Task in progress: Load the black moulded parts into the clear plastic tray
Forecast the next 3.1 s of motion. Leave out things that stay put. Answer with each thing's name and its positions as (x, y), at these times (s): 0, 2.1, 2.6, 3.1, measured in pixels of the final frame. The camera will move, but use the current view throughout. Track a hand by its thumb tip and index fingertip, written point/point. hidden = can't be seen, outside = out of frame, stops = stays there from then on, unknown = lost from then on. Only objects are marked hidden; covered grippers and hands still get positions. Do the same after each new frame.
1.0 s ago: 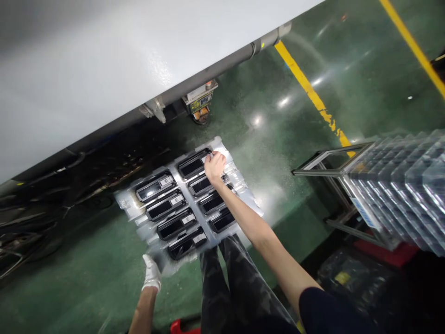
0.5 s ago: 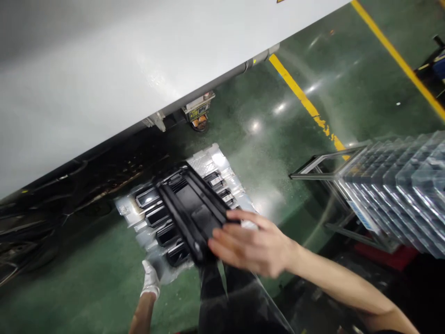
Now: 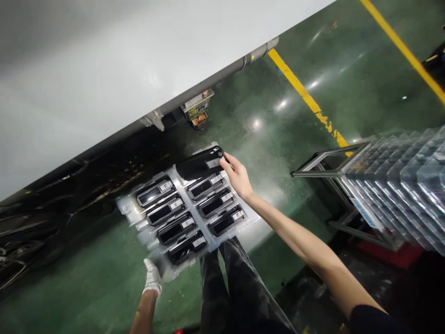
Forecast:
clear plastic tray: (189, 208) (193, 202) (195, 203) (197, 204)
black moulded part: (154, 191) (150, 193) outside (166, 186)
black moulded part: (176, 228) (182, 221) (180, 223) (177, 224)
black moulded part: (186, 248) (196, 238) (192, 241) (187, 243)
left hand: (146, 259)/(156, 257) (126, 226)/(143, 225) unknown
right hand: (221, 161)/(217, 156) (154, 184)/(161, 183) outside (179, 186)/(180, 178)

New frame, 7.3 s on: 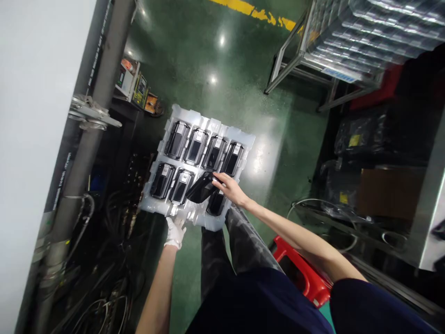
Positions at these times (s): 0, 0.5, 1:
right hand: (211, 181)/(209, 176) (222, 188)/(220, 183) (230, 194)/(223, 184)

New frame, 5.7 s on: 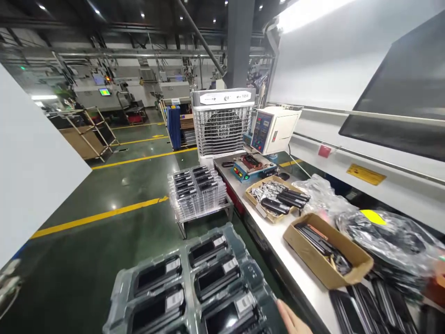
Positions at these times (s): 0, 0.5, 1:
clear plastic tray: hidden (197, 203) (197, 180)
black moulded part: hidden (203, 174) (202, 162)
black moulded part: hidden (175, 182) (183, 166)
black moulded part: hidden (179, 209) (185, 182)
black moulded part: hidden (183, 227) (188, 191)

